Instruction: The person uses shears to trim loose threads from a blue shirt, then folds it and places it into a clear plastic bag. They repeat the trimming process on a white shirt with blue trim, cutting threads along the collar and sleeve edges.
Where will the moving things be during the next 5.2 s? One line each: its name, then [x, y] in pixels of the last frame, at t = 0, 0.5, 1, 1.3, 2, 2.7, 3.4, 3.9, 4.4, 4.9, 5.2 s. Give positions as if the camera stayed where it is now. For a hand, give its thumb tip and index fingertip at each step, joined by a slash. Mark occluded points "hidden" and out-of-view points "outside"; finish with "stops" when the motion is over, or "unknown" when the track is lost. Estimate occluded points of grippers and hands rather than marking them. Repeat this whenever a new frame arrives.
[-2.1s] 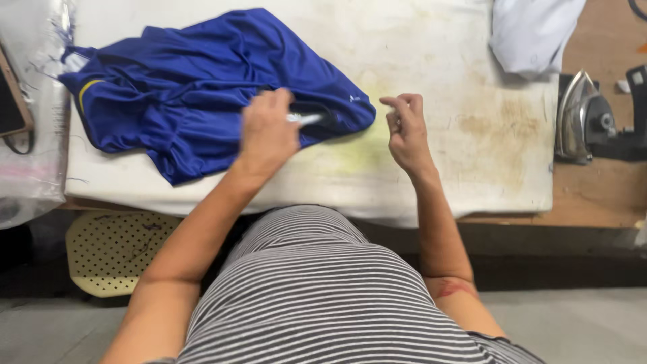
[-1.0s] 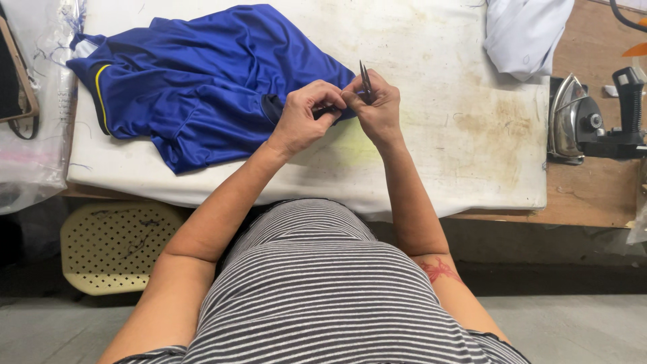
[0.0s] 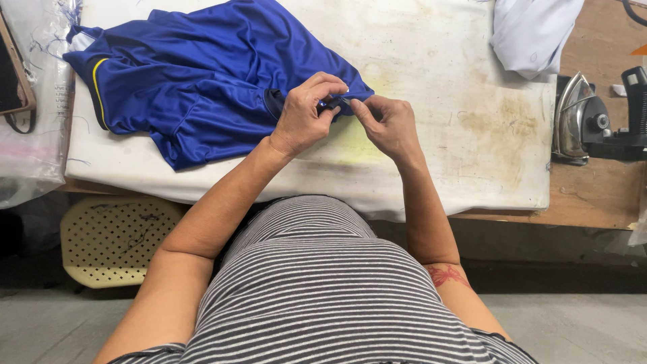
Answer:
blue shirt with yellow trim: [210, 81] [211, 82] [211, 83] [210, 82] [210, 78] [210, 76] [231, 79] [226, 78] [233, 83] [254, 79] [312, 104]
red-handled thread snips: [352, 103] [350, 101] [352, 104] [352, 102] [359, 102] [364, 102] [418, 104] [306, 116] [320, 86] [382, 107] [464, 93]
left hand: [335, 106]/[345, 90] [336, 106]/[347, 90] [334, 113]/[350, 97] [334, 108]/[349, 94] [342, 121]/[351, 75] [275, 100]/[271, 85] [268, 126]/[262, 113] [270, 123]/[264, 106] [276, 120]/[272, 106] [240, 148]/[241, 116] [235, 127]/[230, 114]
right hand: [353, 102]/[359, 112] [352, 100]/[361, 116] [353, 105]/[361, 111] [356, 103]/[364, 111] [368, 95]/[371, 106] [350, 110]/[360, 100] [411, 100]/[416, 109] [303, 122]/[302, 112] [319, 101]/[318, 106] [381, 107]/[386, 103] [463, 101]/[467, 97]

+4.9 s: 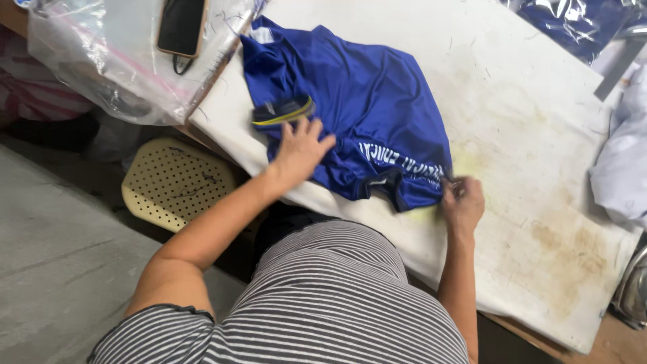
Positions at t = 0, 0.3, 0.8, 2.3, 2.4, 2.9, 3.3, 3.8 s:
blue shirt with yellow trim: [354, 111] [388, 153] [392, 143] [496, 126] [491, 125] [418, 132] stops
red-handled thread snips: [455, 187] [536, 212] [360, 170] outside [645, 224] [526, 232] [540, 259] [540, 259]
left hand: [319, 164]/[335, 139] [328, 146]/[331, 135] [274, 84]/[274, 79] unknown
right hand: [451, 186]/[457, 184] [529, 217]/[535, 215] [354, 176]/[361, 160] [639, 170]/outside [608, 207]/[614, 198] [516, 222]/[522, 224] [532, 196]/[538, 195] [438, 31]/[456, 29]

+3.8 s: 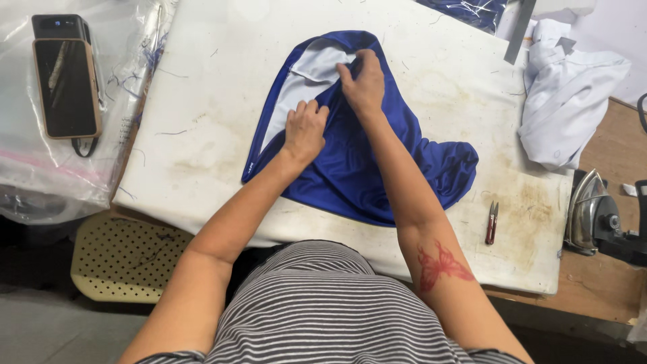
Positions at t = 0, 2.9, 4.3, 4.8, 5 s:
blue shirt with yellow trim: [349, 142] [390, 127] [353, 164] [397, 83] [489, 8]
left hand: [317, 131]/[323, 114] [192, 279]/[259, 261] [280, 60]/[266, 55] unknown
right hand: [337, 50]/[353, 44] [636, 82]/[637, 52] [469, 173]/[494, 189] [597, 100]/[603, 91] outside

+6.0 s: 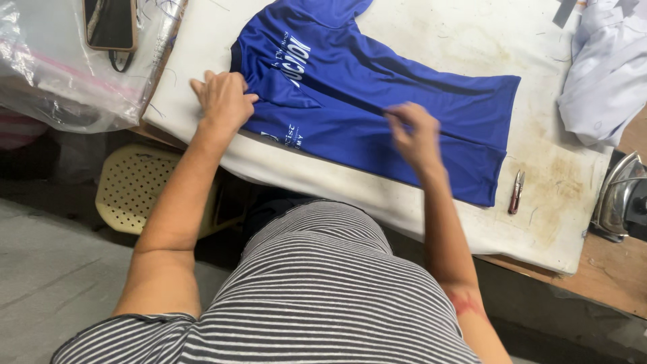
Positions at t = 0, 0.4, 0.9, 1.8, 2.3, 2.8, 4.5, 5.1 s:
blue shirt with yellow trim: [364, 106] [378, 101] [374, 83] [363, 102] [389, 97] [367, 101] [400, 13] [363, 101]
left hand: [257, 95]/[244, 88] [273, 95]/[252, 85] [282, 105]/[259, 85] [307, 72]/[313, 58] [287, 103]/[294, 99] [270, 44]/[255, 33] outside [213, 109]/[207, 93]
right hand: [393, 118]/[393, 115] [291, 97]/[307, 95] [294, 96]/[290, 98] [405, 96]/[405, 88] [337, 118]/[337, 100] [449, 107]/[463, 87] [597, 124]/[602, 110] [486, 205]/[487, 194]

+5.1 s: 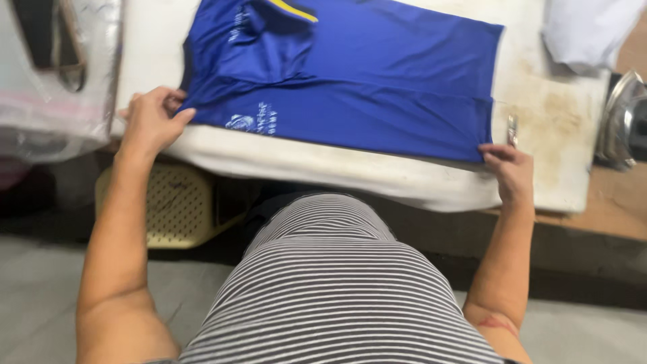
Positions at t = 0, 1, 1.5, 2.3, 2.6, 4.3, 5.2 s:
blue shirt with yellow trim: [339, 76] [352, 74] [355, 72] [340, 74] [357, 63] [341, 87] [348, 82]
left hand: [191, 114]/[180, 99] [215, 115]/[198, 105] [221, 107]/[202, 94] outside [254, 53]/[262, 42] unknown
right hand: [483, 157]/[482, 146] [494, 144]/[507, 141] [482, 129]/[502, 120] [309, 36]/[318, 29] [317, 80]/[305, 68] [515, 66]/[523, 61] [501, 60]/[514, 61]

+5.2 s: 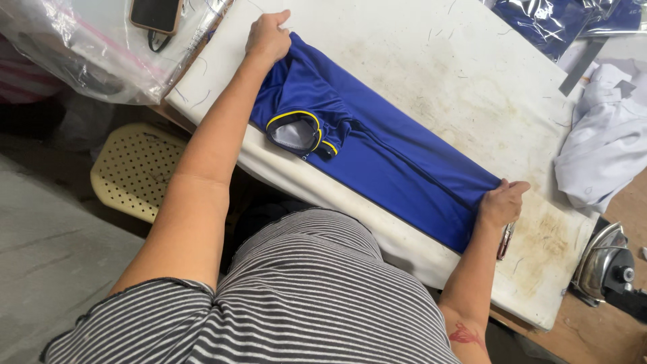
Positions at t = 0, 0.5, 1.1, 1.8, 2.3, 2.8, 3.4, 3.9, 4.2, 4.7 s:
blue shirt with yellow trim: [374, 142] [365, 143] [368, 143] [367, 141] [369, 150] [362, 155] [361, 153] [359, 143] [375, 155] [379, 158]
left hand: [286, 27]/[291, 5] [299, 49]/[313, 33] [296, 43]/[308, 33] [286, 42]/[299, 34] [247, 152]/[286, 142] [303, 100]/[291, 67] [333, 121]/[336, 125] [383, 203]/[402, 175] [370, 159]/[380, 124] unknown
right hand: [507, 176]/[518, 182] [390, 149]/[396, 140] [321, 160]/[321, 159] [320, 181]/[318, 177] [333, 186]/[321, 167] [369, 134]/[377, 124] [500, 215]/[498, 210] [472, 216]/[489, 225] [492, 216]/[491, 214] [495, 224]/[496, 211]

